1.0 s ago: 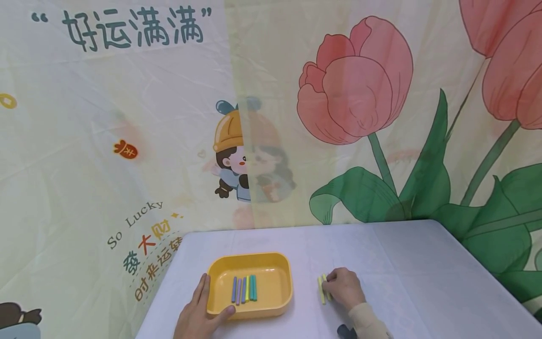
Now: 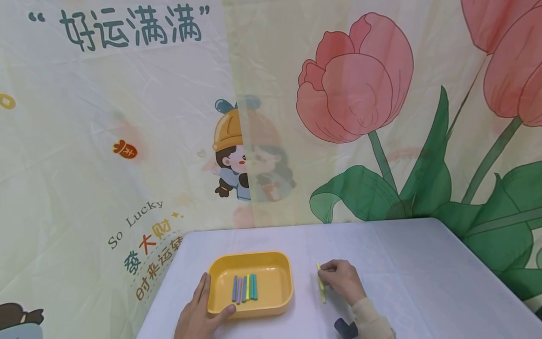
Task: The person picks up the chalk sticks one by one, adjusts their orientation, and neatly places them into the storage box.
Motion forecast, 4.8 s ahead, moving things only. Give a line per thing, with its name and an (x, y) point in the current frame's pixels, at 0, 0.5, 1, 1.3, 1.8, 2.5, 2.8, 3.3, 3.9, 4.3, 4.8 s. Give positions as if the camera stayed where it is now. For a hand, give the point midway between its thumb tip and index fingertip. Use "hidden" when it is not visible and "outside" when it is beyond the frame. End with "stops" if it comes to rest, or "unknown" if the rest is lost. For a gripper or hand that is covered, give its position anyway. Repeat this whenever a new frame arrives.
yellow chalk stick: (320, 277) (299, 270) (282, 265) (273, 265) (263, 270) (259, 276) (259, 283) stops
right hand: (320, 275) (298, 268) (280, 263) (271, 265) (261, 269) (257, 276) (257, 282) (256, 283) (254, 281) (258, 275) (272, 272)

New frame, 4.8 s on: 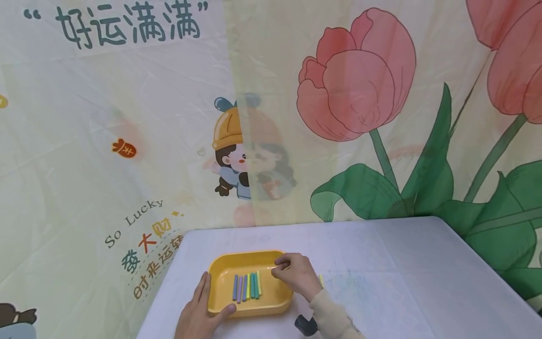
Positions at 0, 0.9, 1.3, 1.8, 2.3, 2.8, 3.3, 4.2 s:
yellow chalk stick: (322, 282) (322, 282) (322, 288) (322, 288) (322, 288) (320, 287) (315, 281) (298, 273)
right hand: (272, 271) (321, 278) (321, 286) (321, 287) (321, 286) (319, 285) (315, 280) (296, 269)

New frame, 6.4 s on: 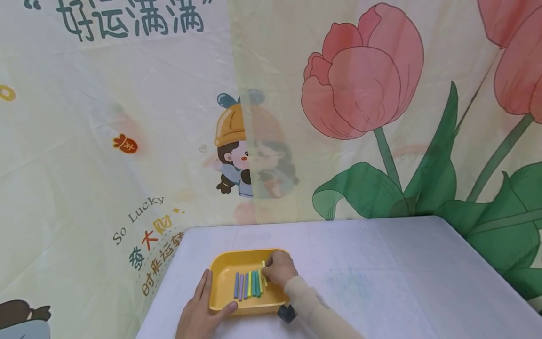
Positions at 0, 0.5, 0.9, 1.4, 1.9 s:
right hand: (262, 273) (262, 277) (261, 278) (253, 266) (283, 260)

